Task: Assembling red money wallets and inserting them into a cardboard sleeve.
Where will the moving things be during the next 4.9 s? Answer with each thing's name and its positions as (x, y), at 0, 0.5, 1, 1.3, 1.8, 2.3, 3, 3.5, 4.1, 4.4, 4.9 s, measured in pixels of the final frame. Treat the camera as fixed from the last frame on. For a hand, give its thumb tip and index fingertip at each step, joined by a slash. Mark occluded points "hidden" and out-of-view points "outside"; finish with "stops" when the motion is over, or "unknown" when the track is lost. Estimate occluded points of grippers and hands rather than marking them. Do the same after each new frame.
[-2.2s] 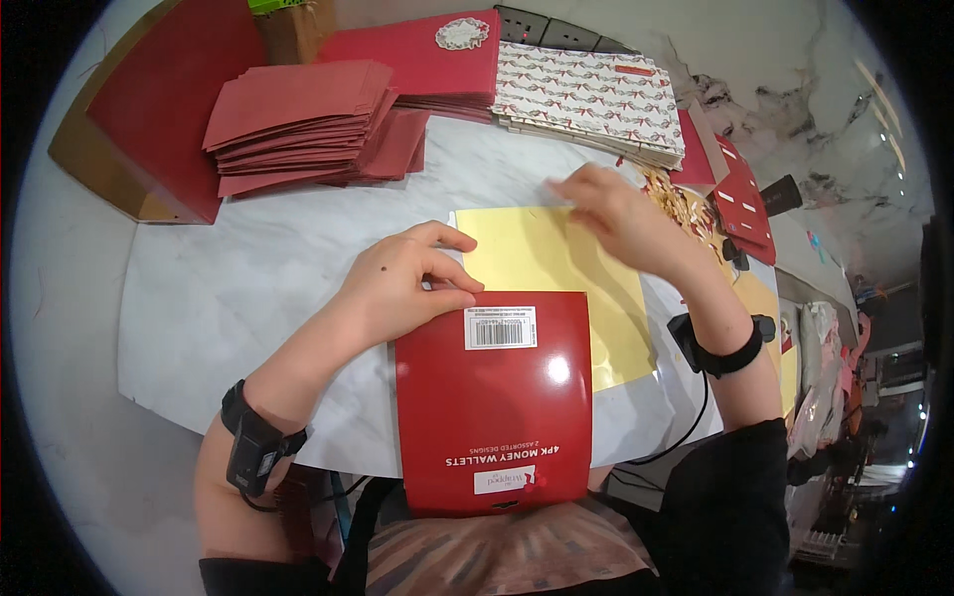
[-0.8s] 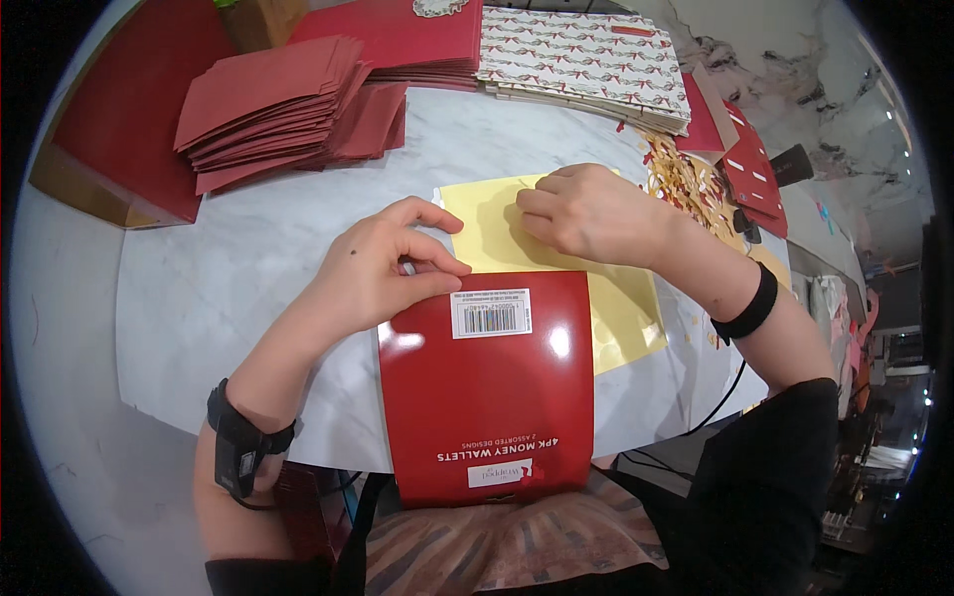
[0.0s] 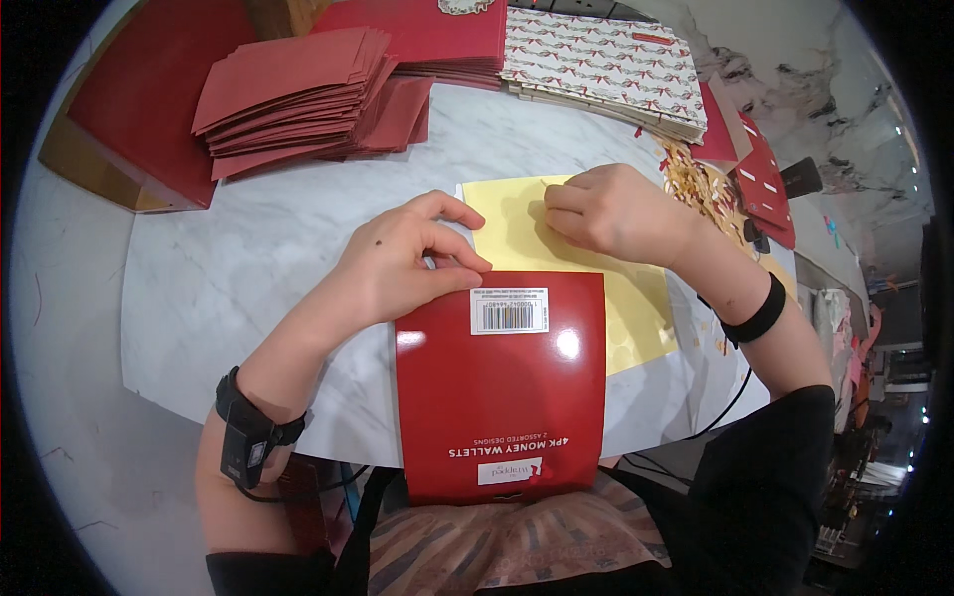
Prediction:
small clear sticker: (547, 210) (551, 200) (540, 271) (532, 285) (529, 287) (530, 287) (523, 289) (522, 287) (512, 290) (510, 291) hidden
left hand: (470, 282)/(479, 270) (470, 283)/(478, 270) (474, 309)/(474, 282) (489, 312)/(486, 292) (490, 313)/(486, 295) (492, 313)/(486, 295) (490, 317)/(500, 287) (485, 311)/(504, 281) (475, 311)/(498, 284) (474, 313)/(491, 289) (475, 308)/(484, 284)
right hand: (569, 229)/(569, 222) (568, 214)/(570, 203) (556, 267)/(562, 254) (556, 283)/(558, 272) (556, 294)/(553, 284) (549, 286)/(549, 276) (551, 306)/(552, 294) (545, 280)/(545, 279) (560, 313)/(552, 293) (539, 301)/(541, 277) (536, 312)/(533, 294)

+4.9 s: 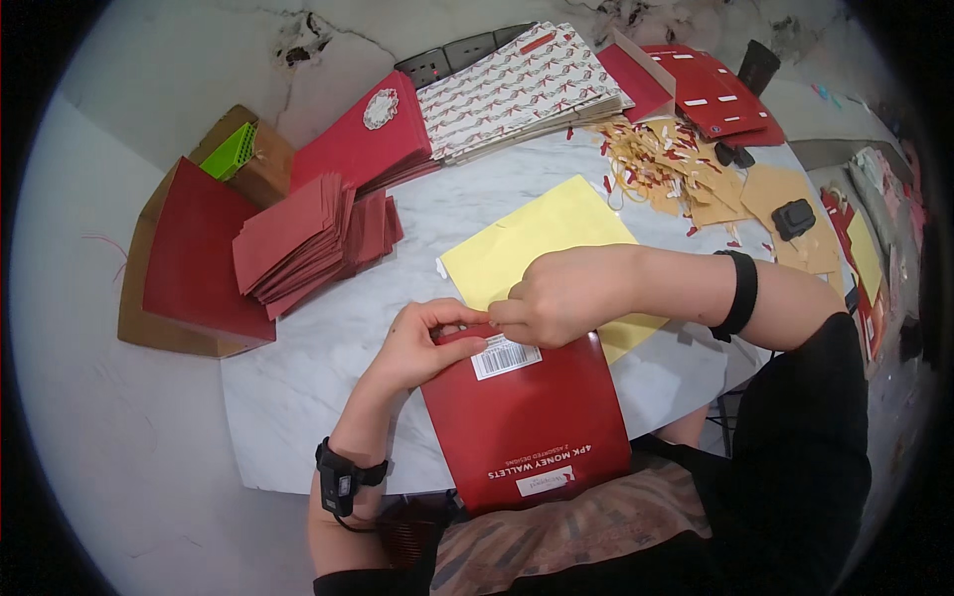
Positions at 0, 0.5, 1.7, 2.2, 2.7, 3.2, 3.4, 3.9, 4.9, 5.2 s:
left hand: (485, 345)/(489, 324) (478, 345)/(482, 324) (485, 346)/(492, 323) (486, 346)/(489, 322) (486, 350)/(490, 325) (487, 350)/(488, 326) (486, 342)/(486, 322) (486, 332)/(487, 318) (476, 319)/(482, 309) (476, 319)/(477, 313)
right hand: (532, 330)/(523, 317) (522, 320)/(504, 303) (515, 329)/(509, 315) (504, 317)/(505, 309) (502, 313)/(509, 307) (502, 313)/(507, 304) (496, 311)/(500, 304) (497, 302)/(500, 295) (522, 331)/(526, 315) (495, 319)/(501, 304)

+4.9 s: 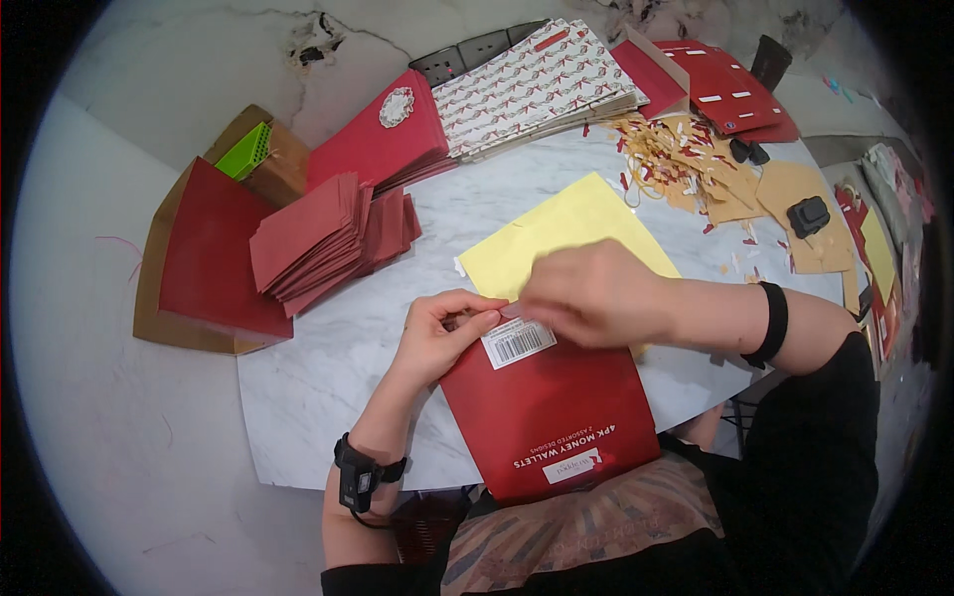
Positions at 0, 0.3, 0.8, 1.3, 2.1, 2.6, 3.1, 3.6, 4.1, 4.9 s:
red cardboard sleeve: (547, 405) (544, 405) (537, 374) (494, 306) (535, 308) (538, 310) (523, 303) stops
left hand: (495, 317)/(501, 306) (495, 316)/(496, 311) (469, 296)/(475, 291) (321, 254)/(368, 208) (444, 291)/(439, 250) (439, 278)/(434, 247) (516, 323)/(492, 255) (517, 322)/(493, 261) (514, 361)/(475, 261) (515, 352)/(478, 265)
right hand: (541, 329)/(544, 313) (513, 317)/(520, 301) (535, 308)/(529, 287) (653, 303)/(609, 283) (610, 257)/(605, 240) (578, 264)/(563, 260) (547, 265)/(537, 247) (552, 299)/(517, 209) (553, 355)/(489, 253) (552, 344)/(498, 264)

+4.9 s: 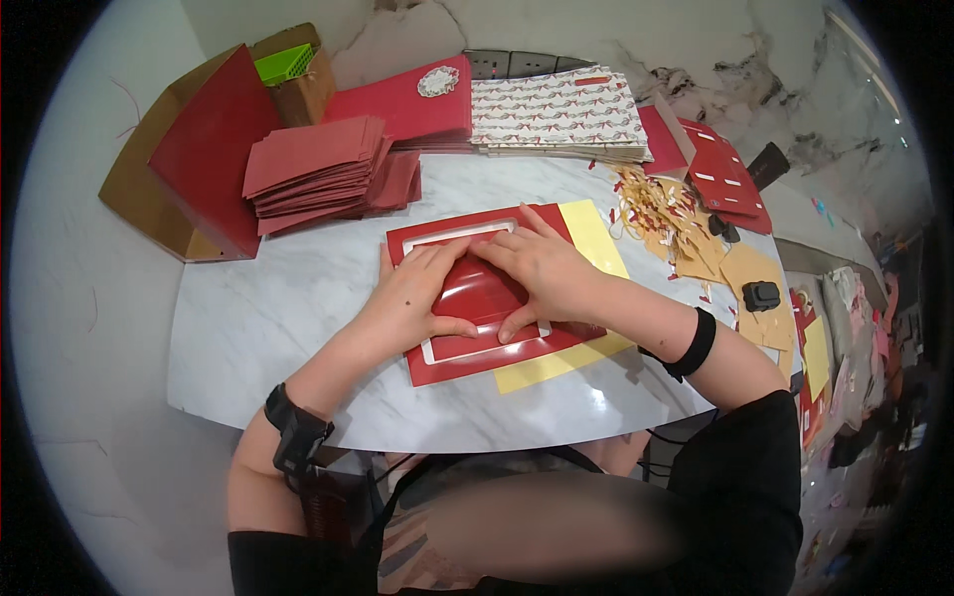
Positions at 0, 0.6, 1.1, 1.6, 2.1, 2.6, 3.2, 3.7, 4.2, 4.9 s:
red cardboard sleeve: (489, 292) (496, 294) (490, 288) (486, 300) (482, 303) (480, 305) (480, 316) (479, 315) (478, 315) (514, 300)
left hand: (474, 334)/(466, 242) (479, 310)/(458, 234) (470, 284)/(450, 220) (482, 301)/(466, 256) (479, 307)/(465, 267) (456, 312)/(441, 284) (442, 305)/(434, 302) (437, 297)/(424, 288) (426, 315)/(429, 304) (467, 356)/(493, 326)
right hand: (509, 337)/(481, 248) (559, 242)/(560, 255) (541, 234)/(518, 245) (521, 272)/(510, 257) (490, 294)/(475, 258) (489, 294)/(483, 277) (473, 307)/(471, 299) (480, 300)/(469, 300) (478, 300)/(471, 296) (503, 334)/(538, 280)

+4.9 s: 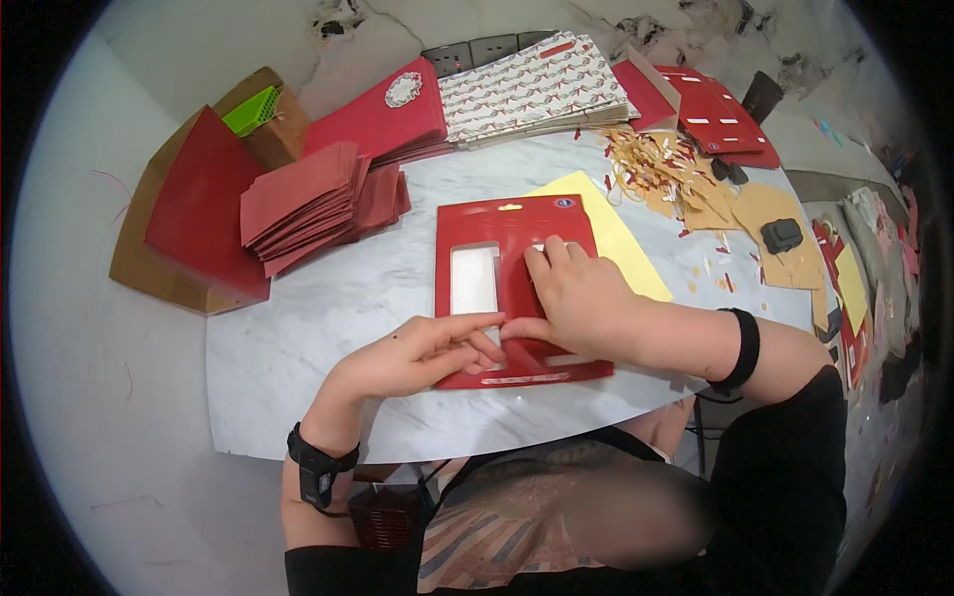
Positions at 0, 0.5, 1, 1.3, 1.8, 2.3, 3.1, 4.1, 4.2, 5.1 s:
red cardboard sleeve: (520, 292) (496, 317) (493, 287) (489, 292) (492, 297) (485, 300) (484, 301) (492, 328) (491, 328) (503, 331)
left hand: (481, 357)/(502, 322) (430, 282)/(403, 242) (402, 254)/(418, 242) (443, 275)/(458, 255) (459, 296)/(463, 260) (454, 294)/(451, 256) (461, 332)/(468, 274) (465, 346)/(476, 313) (466, 347)/(476, 314) (503, 353)/(514, 289)
right hand: (516, 328)/(543, 265) (543, 324)/(499, 283) (524, 291)/(513, 235) (519, 295)/(497, 244) (508, 310)/(473, 241) (503, 317)/(485, 261) (500, 326)/(491, 270) (522, 323)/(501, 298) (524, 325)/(501, 299) (580, 323)/(545, 301)

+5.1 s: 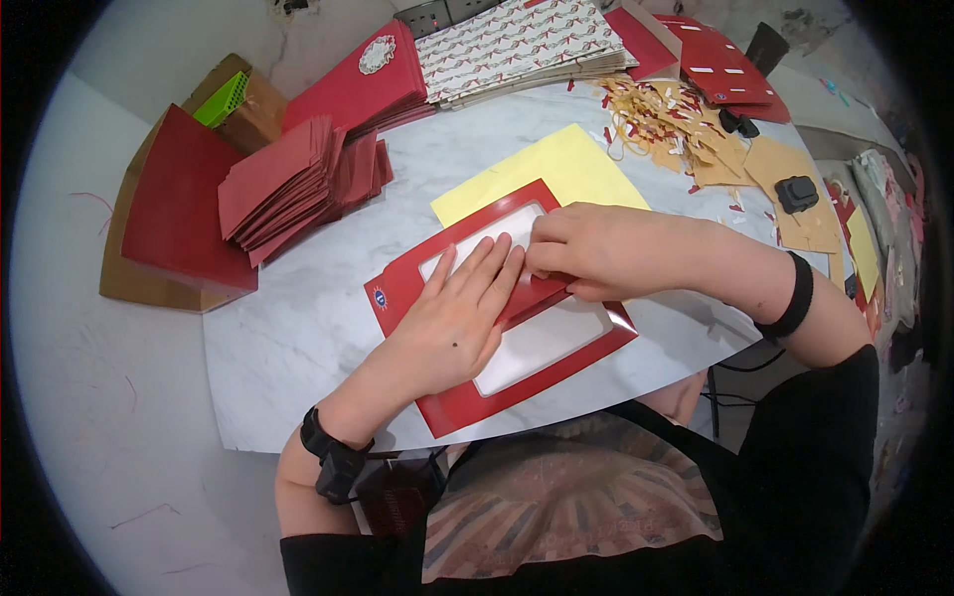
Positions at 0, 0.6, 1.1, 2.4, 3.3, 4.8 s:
red cardboard sleeve: (499, 304) (490, 311) (533, 294) (518, 286) stops
left hand: (501, 327)/(509, 257) (515, 326)/(520, 256) (489, 312)/(503, 230) (475, 300)/(493, 257) (497, 310)/(490, 240) (504, 305)/(496, 238)
right hand: (584, 290)/(544, 268) (591, 299)/(552, 275) (538, 300)/(549, 242) (537, 287)/(516, 275) (578, 366)/(528, 278) (454, 178)/(483, 153)

